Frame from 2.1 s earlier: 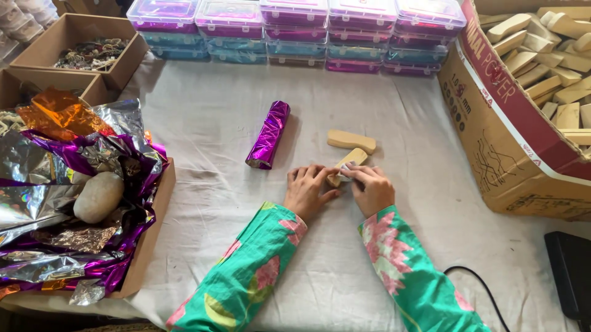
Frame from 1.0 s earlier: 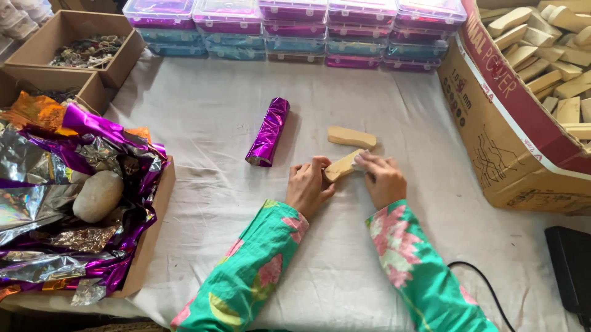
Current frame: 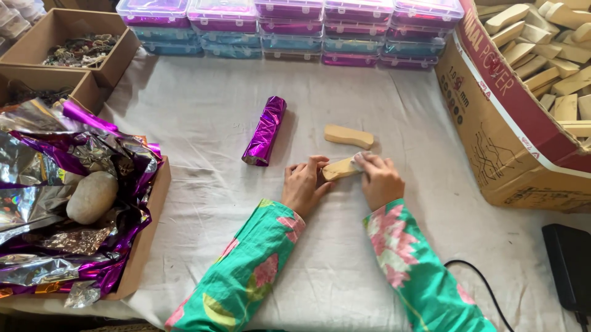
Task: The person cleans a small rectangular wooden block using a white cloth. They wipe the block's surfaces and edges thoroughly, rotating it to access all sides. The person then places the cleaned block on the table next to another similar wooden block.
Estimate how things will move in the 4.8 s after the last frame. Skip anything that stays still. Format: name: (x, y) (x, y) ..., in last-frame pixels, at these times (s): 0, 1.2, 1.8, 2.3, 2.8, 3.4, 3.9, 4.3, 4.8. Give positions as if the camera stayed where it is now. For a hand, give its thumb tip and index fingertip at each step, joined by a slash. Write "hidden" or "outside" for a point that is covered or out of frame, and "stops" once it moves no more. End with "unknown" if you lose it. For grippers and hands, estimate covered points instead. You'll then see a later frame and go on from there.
small wooden block: (343, 168) (348, 166) (338, 166) (338, 165) (337, 164) (342, 158) (338, 158) (328, 158) (328, 155)
small white cloth: (357, 161) (324, 171) (356, 155) (359, 160) (357, 159) (331, 169) (364, 153) (365, 129) (374, 139)
left hand: (332, 184)/(324, 160) (323, 179)/(320, 158) (324, 171)/(319, 164) (327, 181)/(321, 166) (326, 182)/(320, 164) (327, 170)/(321, 161) (327, 175)/(321, 164) (315, 168)/(310, 156) (311, 173)/(316, 162)
right hand: (363, 172)/(354, 159) (340, 181)/(326, 168) (364, 171)/(352, 155) (365, 173)/(354, 158) (362, 171)/(352, 156) (348, 180)/(333, 166) (375, 164)/(366, 150) (371, 129)/(365, 122) (362, 145)/(370, 130)

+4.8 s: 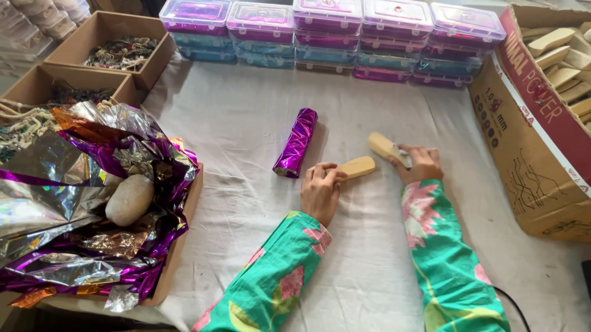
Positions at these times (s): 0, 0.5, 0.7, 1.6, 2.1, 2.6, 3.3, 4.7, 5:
small wooden block: (388, 149) (364, 193) (372, 189) (371, 182) (370, 181) (368, 183) (368, 183) (370, 183) (378, 180)
small white cloth: (402, 155) (381, 190) (381, 181) (387, 182) (385, 178) (379, 180) (378, 179) (378, 181) (361, 188)
left hand: (337, 186)/(343, 177) (329, 166)/(328, 158) (358, 197)/(352, 180) stops
right hand: (388, 161)/(399, 146) (377, 199)/(376, 183) (387, 191)/(377, 179) (389, 193)/(378, 181) (390, 192)/(380, 179) (388, 192)/(374, 179) (385, 191)/(374, 175) (387, 193)/(374, 177) (375, 199)/(362, 182)

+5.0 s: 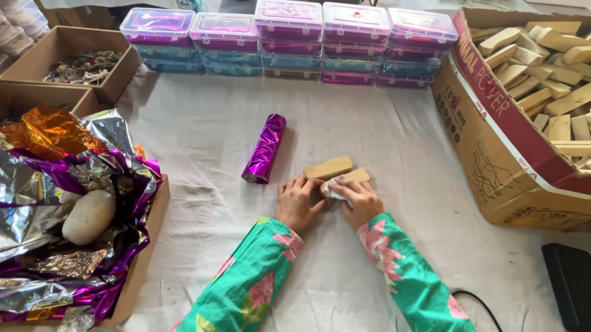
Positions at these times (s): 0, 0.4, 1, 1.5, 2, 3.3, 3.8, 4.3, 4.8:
small white cloth: (331, 190) (354, 185) (330, 192) (325, 197) (327, 193) (335, 192) (329, 193) stops
right hand: (345, 200)/(331, 184) (358, 196)/(344, 183) (349, 201)/(332, 190) (339, 206)/(324, 194) (342, 204)/(326, 192) (349, 201)/(334, 189) (346, 201)/(328, 189) stops

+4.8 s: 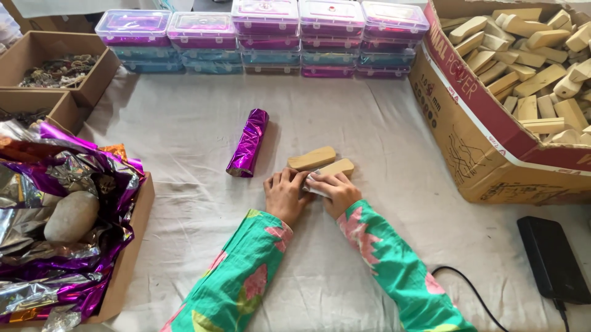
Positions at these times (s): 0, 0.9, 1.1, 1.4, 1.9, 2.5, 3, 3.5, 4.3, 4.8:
small white cloth: (313, 184) (314, 181) (324, 175) (315, 178) (312, 182) (334, 166) (339, 166) (328, 173) (346, 160) (338, 168)
right hand: (329, 191)/(312, 179) (329, 189)/(314, 178) (335, 183)/(321, 171) (331, 186)/(317, 174) (328, 186)/(314, 176) (342, 178)/(327, 166) (343, 176)/(329, 166) (338, 182)/(324, 171) (352, 171)/(342, 159) (345, 179)/(332, 166)

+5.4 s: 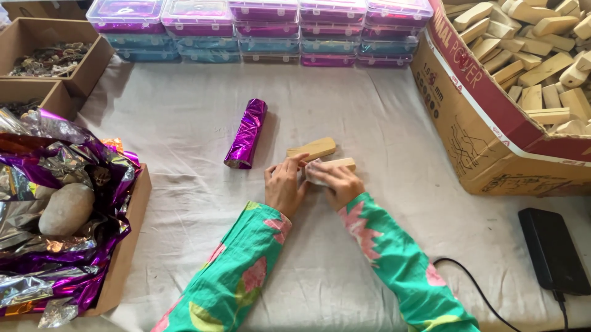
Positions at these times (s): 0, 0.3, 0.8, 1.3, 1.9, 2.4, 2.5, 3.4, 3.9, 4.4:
small white cloth: (313, 172) (343, 155) (345, 154) (342, 155) (337, 157) (328, 161) (316, 170) (341, 157) (341, 158) (346, 157)
left hand: (308, 180)/(305, 155) (311, 180)/(306, 157) (312, 181)/(307, 158) (311, 180)/(306, 157) (315, 180)/(309, 163) (311, 182)/(311, 162) (310, 180)/(309, 163) (317, 184)/(309, 165) (320, 183)/(308, 162) (315, 180)/(309, 159)
right hand: (332, 178)/(317, 166) (349, 169)/(335, 155) (351, 167)/(338, 153) (348, 168)/(335, 154) (344, 171)/(330, 156) (338, 175)/(324, 161) (330, 178)/(315, 166) (344, 170)/(334, 158) (345, 171)/(333, 159) (351, 167)/(340, 155)

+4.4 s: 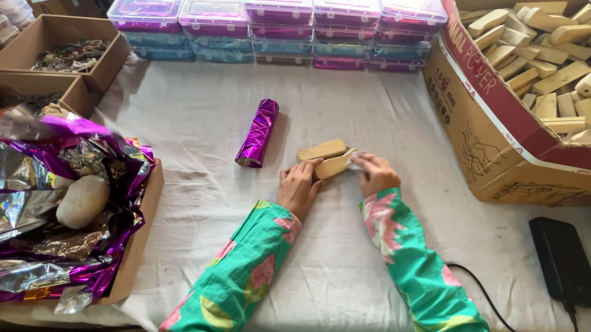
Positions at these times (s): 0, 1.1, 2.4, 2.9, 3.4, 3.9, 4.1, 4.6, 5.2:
small wooden block: (334, 164) (334, 169) (336, 170) (336, 170) (336, 166) (329, 168) (321, 172) (326, 170) (329, 170)
small white cloth: (356, 160) (349, 160) (346, 168) (341, 166) (345, 166) (349, 161) (338, 172) (338, 166) (349, 162)
left hand: (324, 182)/(319, 161) (325, 183)/(319, 162) (325, 183)/(317, 160) (329, 186)/(321, 165) (326, 182)/(315, 163) (309, 178)/(315, 161) (311, 177)/(308, 152) (320, 182)/(312, 150) (322, 181)/(314, 151)
right hand: (360, 170)/(350, 158) (360, 170)/(346, 156) (349, 174)/(338, 161) (347, 178)/(335, 164) (351, 177)/(338, 166) (358, 172)/(346, 158) (350, 178)/(336, 165) (346, 179)/(330, 161) (352, 174)/(339, 159)

